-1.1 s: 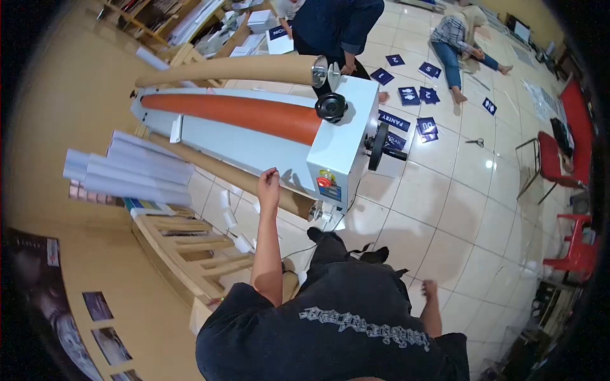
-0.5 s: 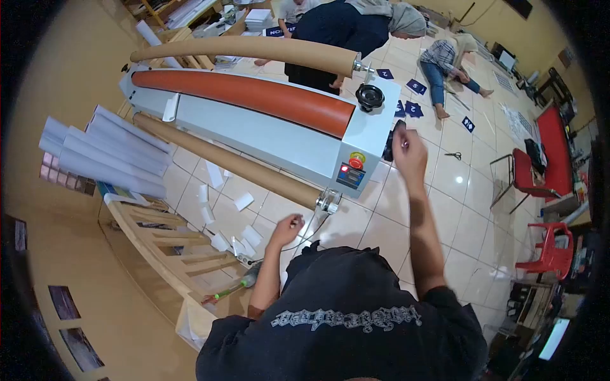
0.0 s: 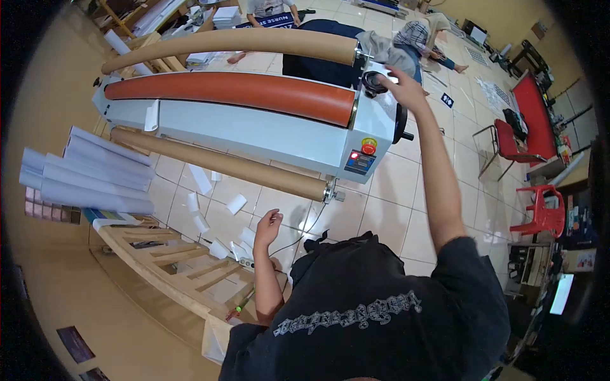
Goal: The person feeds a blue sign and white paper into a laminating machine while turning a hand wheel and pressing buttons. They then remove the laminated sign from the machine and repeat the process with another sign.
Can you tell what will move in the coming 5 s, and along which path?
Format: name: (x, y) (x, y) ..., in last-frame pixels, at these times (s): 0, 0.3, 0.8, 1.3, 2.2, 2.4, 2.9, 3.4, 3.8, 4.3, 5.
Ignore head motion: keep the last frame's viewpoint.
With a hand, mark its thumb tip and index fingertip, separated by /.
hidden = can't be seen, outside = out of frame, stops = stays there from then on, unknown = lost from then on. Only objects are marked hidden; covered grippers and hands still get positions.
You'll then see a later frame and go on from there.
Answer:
left hand: (282, 216)/(279, 211) (272, 230)/(272, 226) (269, 232)/(268, 228) (267, 235)/(265, 230) (266, 236)/(265, 231) (267, 236)/(266, 231) (267, 236)/(265, 231) (266, 235)/(265, 231) (266, 235)/(264, 230) (309, 167)/(307, 158) (321, 91)/(317, 78)
right hand: (379, 77)/(389, 70) (369, 169)/(381, 153) (369, 165)/(380, 153) stops

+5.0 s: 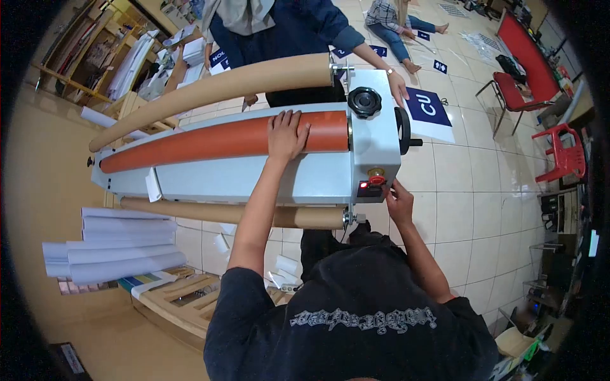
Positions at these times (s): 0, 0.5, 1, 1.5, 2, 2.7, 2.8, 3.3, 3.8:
left hand: (307, 124)/(298, 110) (306, 125)/(297, 111) (306, 123)/(298, 111) (307, 115)/(300, 110) (309, 109)/(301, 116) (307, 117)/(298, 111) (307, 118)/(298, 110) (308, 119)/(299, 111) (305, 123)/(300, 112)

